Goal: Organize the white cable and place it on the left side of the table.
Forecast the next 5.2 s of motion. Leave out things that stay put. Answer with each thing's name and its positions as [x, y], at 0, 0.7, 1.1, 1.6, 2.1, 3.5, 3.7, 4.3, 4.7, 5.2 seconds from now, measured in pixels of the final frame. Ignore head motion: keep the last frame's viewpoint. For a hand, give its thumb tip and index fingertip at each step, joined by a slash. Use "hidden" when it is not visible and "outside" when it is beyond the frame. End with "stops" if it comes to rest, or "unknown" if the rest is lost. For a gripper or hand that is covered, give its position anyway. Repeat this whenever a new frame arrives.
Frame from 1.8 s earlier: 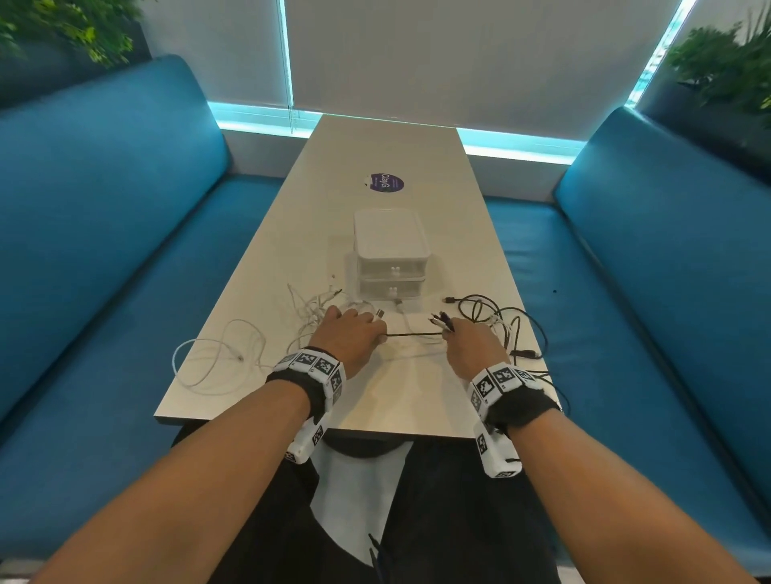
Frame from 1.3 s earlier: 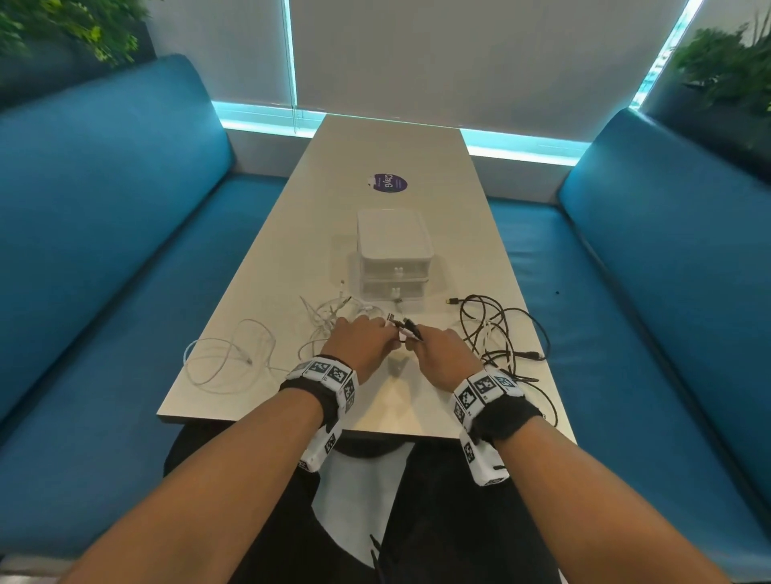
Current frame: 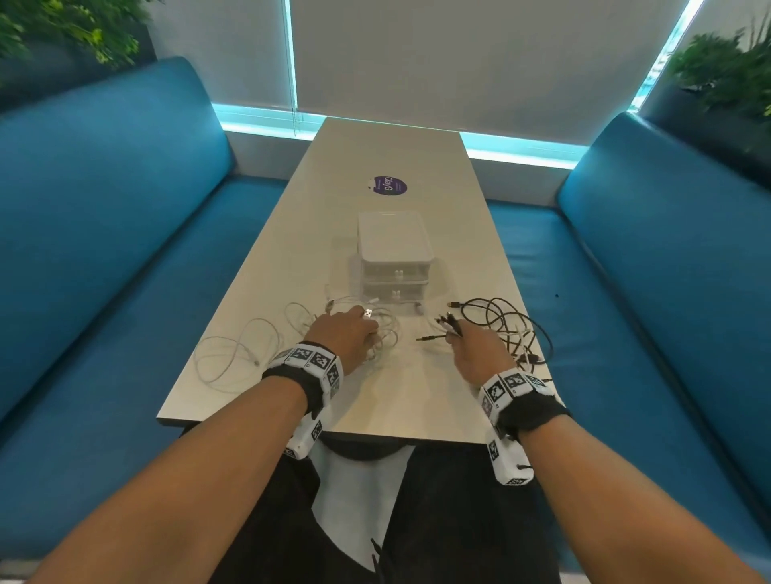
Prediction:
tangle of white cables: [325, 330] [325, 328] [326, 330] [331, 333] [335, 334] [330, 338] [334, 338] [348, 353] [359, 359] [377, 360]
left hand: [375, 331]/[368, 335] [382, 341]/[376, 335] [407, 375]/[403, 304] [406, 386]/[415, 312] [398, 340]/[403, 330] [383, 348]/[394, 355] [394, 351]/[400, 363] [380, 331]/[386, 343] [397, 330]/[398, 344] [398, 345]/[394, 348]
right hand: [450, 332]/[452, 336] [475, 335]/[481, 334] [432, 328]/[423, 342] [420, 335]/[416, 350] [418, 330]/[415, 342] [422, 315]/[419, 332] [412, 309]/[409, 324] [452, 320]/[456, 325] [414, 330]/[413, 347] [439, 333]/[445, 331]

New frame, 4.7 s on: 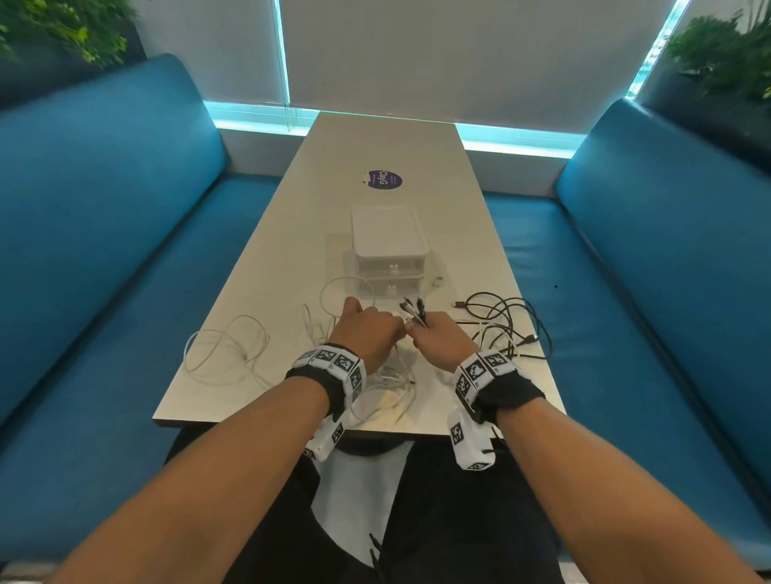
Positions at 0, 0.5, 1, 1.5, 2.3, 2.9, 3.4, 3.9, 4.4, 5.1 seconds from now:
bunch of mostly black cables: [496, 324] [498, 323] [498, 325] [503, 322] [506, 322] [506, 321] [506, 321] [507, 322] [513, 316] [516, 318]
tangle of white cables: [355, 355] [373, 356] [369, 344] [366, 344] [368, 343] [371, 339] [346, 330] [348, 328] [343, 334] [347, 336]
left hand: [393, 325]/[394, 340] [394, 341]/[390, 343] [392, 339]/[395, 338] [390, 337]/[389, 339] [393, 332]/[386, 334] [374, 321]/[397, 313] [378, 324]/[398, 317] [421, 307]/[428, 295] [409, 323]/[407, 330] [399, 325]/[395, 333]
right hand: [410, 325]/[410, 342] [435, 327]/[442, 325] [415, 320]/[418, 325] [446, 331]/[446, 332] [446, 319]/[450, 324] [447, 321]/[451, 322] [446, 321]/[449, 325] [442, 317]/[447, 321] [487, 329]/[479, 329] [484, 322]/[482, 331]

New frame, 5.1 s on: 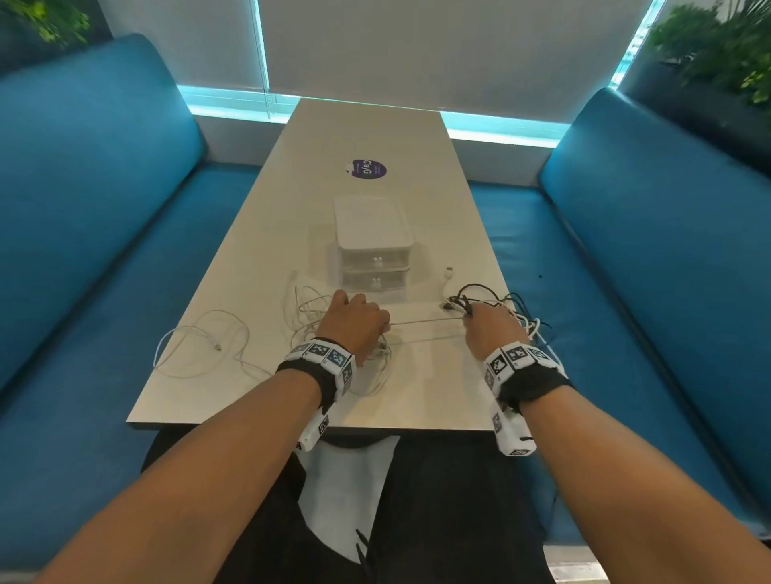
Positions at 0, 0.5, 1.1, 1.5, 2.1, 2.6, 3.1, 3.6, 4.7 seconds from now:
bunch of mostly black cables: [501, 309] [498, 316] [498, 310] [499, 322] [511, 318] [508, 321] [521, 320] [511, 326] [509, 330]
tangle of white cables: [331, 331] [333, 327] [341, 333] [348, 331] [364, 340] [367, 341] [367, 337] [353, 344] [362, 338]
left hand: [384, 318]/[380, 326] [382, 334]/[379, 342] [378, 326]/[381, 328] [395, 325]/[392, 330] [393, 319]/[389, 329] [401, 316]/[397, 323] [392, 319]/[403, 306] [387, 370]/[363, 361] [396, 314]/[403, 310]
right hand: [470, 314]/[468, 323] [427, 304]/[427, 281] [462, 320]/[463, 325] [413, 328]/[414, 338] [466, 319]/[462, 327] [438, 319]/[441, 323] [507, 324]/[505, 323] [462, 321]/[463, 329] [436, 306]/[428, 318]

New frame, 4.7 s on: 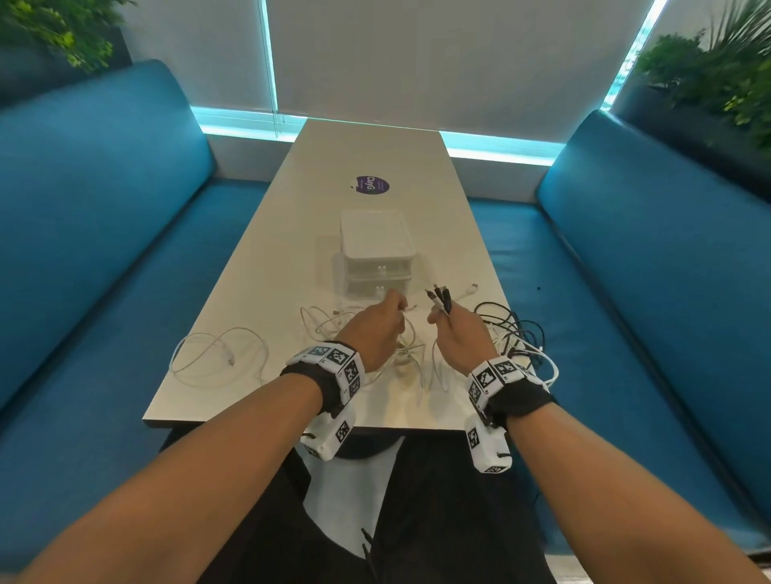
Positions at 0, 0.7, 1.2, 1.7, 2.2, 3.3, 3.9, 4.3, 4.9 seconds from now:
bunch of mostly black cables: [506, 334] [504, 334] [507, 329] [501, 330] [503, 328] [503, 327] [518, 318] [505, 327] [516, 319]
tangle of white cables: [367, 341] [361, 335] [365, 337] [357, 331] [388, 341] [392, 344] [376, 341] [378, 347] [374, 347]
left hand: [400, 318]/[406, 314] [406, 343]/[417, 334] [399, 322]/[399, 331] [406, 336]/[405, 342] [407, 309]/[412, 318] [405, 307]/[406, 314] [379, 302]/[384, 315] [380, 318]/[389, 326] [366, 324]/[379, 332]
right hand: [437, 312]/[430, 323] [421, 309]/[420, 330] [444, 304]/[441, 318] [412, 310]/[414, 327] [424, 307]/[420, 318] [419, 314]/[417, 316] [489, 313]/[480, 312] [437, 304]/[439, 306] [482, 324]/[475, 324]

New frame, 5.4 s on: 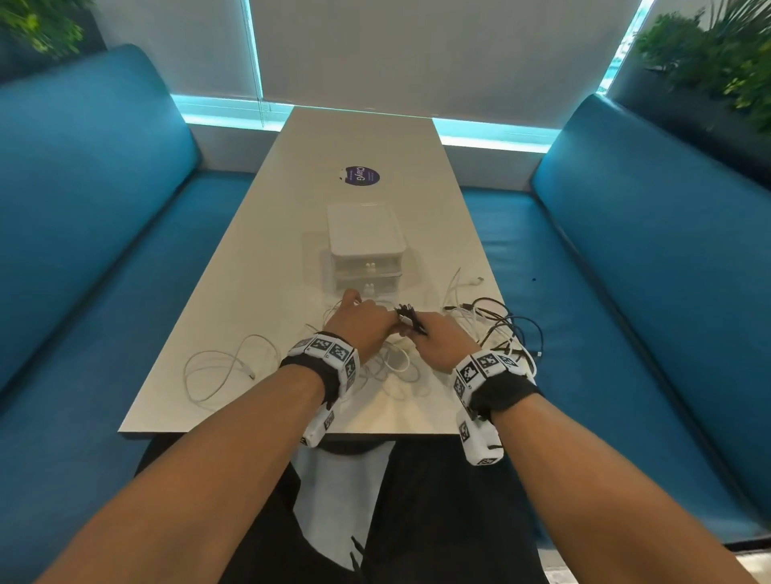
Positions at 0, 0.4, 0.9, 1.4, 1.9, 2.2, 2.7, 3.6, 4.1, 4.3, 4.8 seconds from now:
bunch of mostly black cables: [495, 331] [507, 327] [515, 327] [501, 333] [511, 328] [511, 328] [502, 333] stops
tangle of white cables: [377, 353] [374, 349] [377, 345] [380, 350] [375, 338] [387, 335] [389, 341] [390, 338] [392, 337] stops
left hand: [385, 321]/[391, 332] [368, 326]/[381, 337] [368, 327]/[377, 339] [378, 328]/[385, 336] [366, 338]/[383, 332] [386, 326]/[385, 336] [381, 339]/[378, 348] [377, 336]/[385, 336] [385, 331]/[389, 325] [383, 327]/[394, 325] [385, 326]/[401, 309]
right hand: [407, 330]/[399, 331] [458, 328]/[451, 330] [458, 318]/[461, 324] [413, 335]/[409, 334] [459, 323]/[453, 324] [452, 315]/[451, 320] [421, 315]/[422, 315] [442, 324]/[441, 316] [418, 333]/[420, 328] [436, 329]/[432, 317] [438, 328]/[440, 325]

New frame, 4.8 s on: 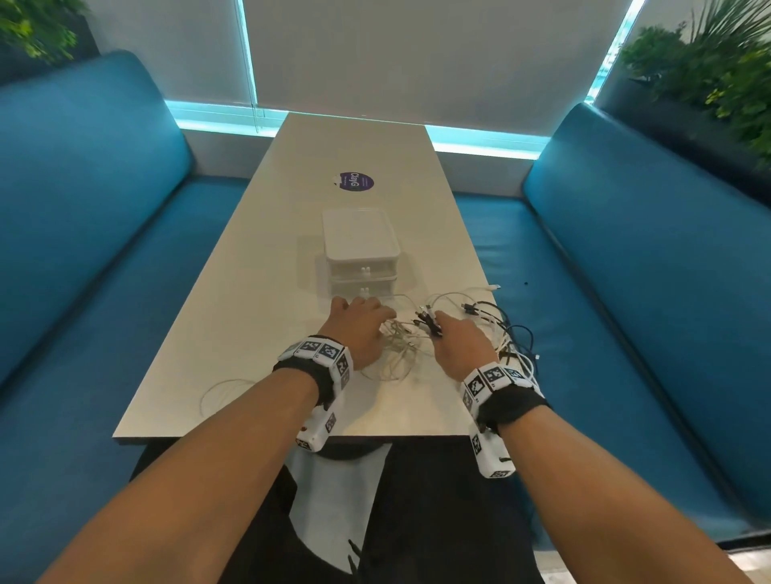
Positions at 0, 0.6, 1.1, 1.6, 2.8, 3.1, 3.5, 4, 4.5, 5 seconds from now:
bunch of mostly black cables: [498, 332] [500, 333] [499, 333] [506, 331] [540, 347] [531, 349] [526, 359] [524, 363] stops
tangle of white cables: [392, 342] [383, 346] [393, 342] [384, 340] [378, 329] [381, 331] [379, 328] [384, 332] [367, 326] [365, 328]
left hand: [380, 330]/[396, 312] [350, 325]/[370, 314] [384, 341]/[401, 327] [366, 337]/[363, 342] [363, 333]/[367, 337] [371, 336]/[384, 322] [373, 352]/[378, 359] [381, 345]/[386, 346] [393, 350]/[398, 347] [403, 348]/[405, 356]
right hand: [433, 331]/[434, 328] [438, 335]/[437, 330] [432, 333]/[430, 326] [475, 344]/[471, 346] [513, 352]/[510, 354] [487, 345]/[485, 322] [453, 346]/[451, 357] [441, 340]/[437, 360] [415, 333]/[420, 340] [431, 337]/[430, 347]

